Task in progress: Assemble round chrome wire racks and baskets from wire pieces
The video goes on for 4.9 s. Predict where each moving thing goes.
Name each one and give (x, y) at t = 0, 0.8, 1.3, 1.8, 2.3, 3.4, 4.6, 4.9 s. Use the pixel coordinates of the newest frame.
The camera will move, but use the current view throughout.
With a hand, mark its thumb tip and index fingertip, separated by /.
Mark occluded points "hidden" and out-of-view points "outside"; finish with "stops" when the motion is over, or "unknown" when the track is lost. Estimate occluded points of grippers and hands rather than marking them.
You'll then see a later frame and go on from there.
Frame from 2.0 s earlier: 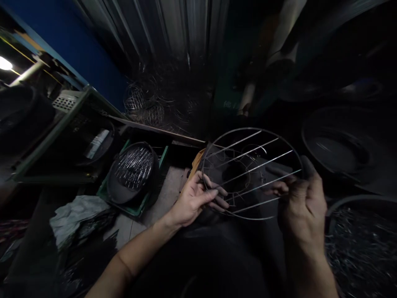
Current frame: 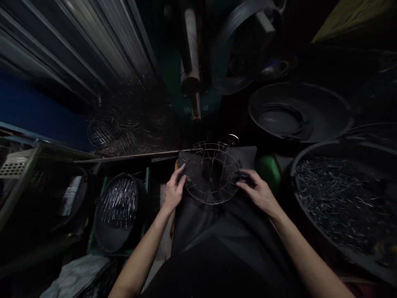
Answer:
round wire basket frame: (212, 172) (217, 165) (217, 166) (217, 166) (215, 164) (217, 166) (216, 163) (213, 162)
left hand: (186, 176)/(185, 166) (187, 184)/(177, 168) (195, 176)/(185, 150) (194, 175)/(189, 149) (193, 171)/(189, 151) (191, 172)/(187, 159) (189, 176)/(184, 157) (198, 170)/(189, 143)
right hand: (237, 181)/(237, 172) (234, 177)/(232, 171) (230, 175)/(229, 169) (230, 173)/(230, 167) (232, 170)/(238, 169) (235, 178)/(239, 175) (234, 169)/(233, 162) (232, 168)/(229, 164)

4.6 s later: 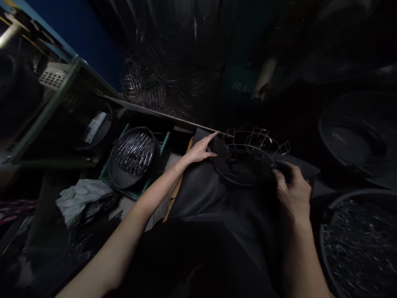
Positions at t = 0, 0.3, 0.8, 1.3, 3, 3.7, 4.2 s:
round wire basket frame: (250, 156) (250, 153) (264, 160) (262, 161) (240, 174) stops
large plain wire ring: hidden hidden hidden hidden (356, 136) outside hidden
left hand: (216, 157)/(217, 135) (233, 155)/(235, 121) (252, 157)/(267, 109) (254, 160)/(268, 115) (231, 124)/(225, 122) (212, 125)/(210, 123) (205, 140)/(217, 140)
right hand: (274, 170)/(274, 163) (272, 168)/(268, 163) (306, 181)/(305, 170) (342, 207)/(335, 204) (353, 141)/(344, 139) outside unknown

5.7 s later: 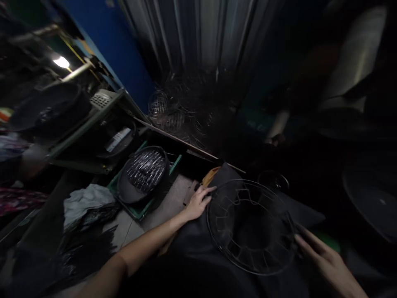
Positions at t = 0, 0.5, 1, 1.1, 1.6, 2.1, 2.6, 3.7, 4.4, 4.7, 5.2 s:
round wire basket frame: (251, 225) (257, 234) (260, 241) (251, 226) (259, 229) (258, 228) (264, 232) (261, 212) (267, 210) (265, 212) (262, 216)
large plain wire ring: (252, 227) (259, 234) (260, 240) (250, 224) (257, 226) (255, 225) (260, 228) (256, 208) (264, 205) (263, 208) (257, 212)
left hand: (210, 196)/(215, 188) (213, 203)/(216, 194) (215, 192)/(221, 194) (218, 194)/(221, 192) (219, 186)/(225, 190) (222, 195)/(223, 191) (226, 194)/(227, 192) (219, 176)/(222, 183) (216, 178)/(219, 185) stops

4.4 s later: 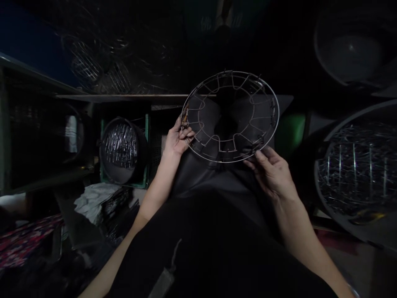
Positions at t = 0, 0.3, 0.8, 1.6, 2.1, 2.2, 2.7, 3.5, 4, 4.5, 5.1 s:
round wire basket frame: (230, 118) (229, 121) (225, 127) (235, 138) (242, 139) (251, 106) (229, 118) (229, 120) (218, 110) (216, 114) (235, 121)
large plain wire ring: (230, 117) (230, 120) (225, 127) (237, 127) (244, 126) (256, 79) (231, 109) (232, 113) (218, 99) (219, 106) (237, 114)
left hand: (179, 117)/(183, 123) (179, 124)/(181, 126) (179, 120)/(181, 125) (189, 117)/(192, 117) (188, 117)/(192, 117) (180, 97)/(183, 94) (217, 108)/(218, 86) (193, 106)/(190, 112) (171, 97)/(174, 114) (186, 95)/(179, 106) (214, 103)/(206, 110)
right hand: (254, 152)/(252, 147) (253, 156)/(252, 151) (274, 145)/(260, 147) (296, 106)/(281, 95) (323, 97)/(297, 101) (354, 62)/(318, 62) (233, 101)/(224, 95) (353, 149)/(344, 150) (265, 114)/(258, 99) (340, 119)/(335, 108) (320, 156)/(327, 166)

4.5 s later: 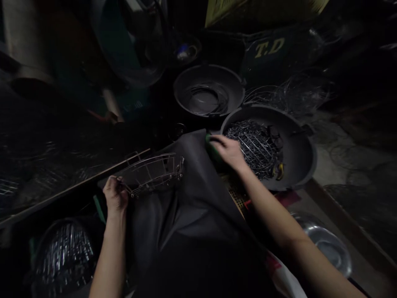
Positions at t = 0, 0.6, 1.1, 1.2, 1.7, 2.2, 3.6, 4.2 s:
round wire basket frame: (151, 172) (161, 173) (159, 175) (160, 175) (152, 179) (132, 157) (120, 136) (117, 135)
large plain wire ring: (149, 166) (159, 168) (156, 170) (158, 171) (150, 175) (130, 153) (116, 132) (113, 131)
left hand: (114, 177)/(116, 184) (139, 171)/(137, 177) (145, 179)/(135, 160) (151, 190)/(136, 163) (152, 190)/(133, 168) (134, 171)/(126, 155) (123, 150)/(116, 139) (120, 149)/(112, 137)
right hand: (212, 142)/(208, 137) (232, 157)/(239, 161) (224, 153)/(227, 155) (207, 162)/(210, 161) (151, 182)/(161, 179) (130, 156)/(138, 156) (115, 139)/(124, 139) (113, 138)/(121, 138)

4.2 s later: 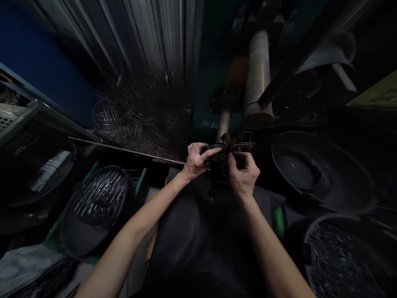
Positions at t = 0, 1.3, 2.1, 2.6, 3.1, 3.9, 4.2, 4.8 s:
round wire basket frame: (228, 151) (219, 153) (223, 169) (223, 168) (222, 165) (227, 161) (229, 159) (231, 156)
large plain wire ring: (228, 147) (220, 147) (224, 164) (224, 163) (223, 160) (228, 156) (230, 154) (231, 152)
short wire piece: hidden hidden (273, 232) (262, 233) (258, 227) (232, 167) (231, 164) (232, 160)
left hand: (214, 160)/(219, 148) (199, 162)/(191, 148) (202, 176)/(206, 158) (204, 175)/(209, 157) (205, 171)/(207, 153) (208, 170)/(214, 153) (208, 167)/(214, 151) (209, 163)/(215, 148)
right hand: (230, 155)/(231, 157) (316, 265)/(315, 277) (289, 244)/(278, 234) (283, 248)/(268, 231) (271, 233)/(261, 223) (230, 167)/(228, 169) (230, 165)/(228, 166) (230, 163)/(229, 164)

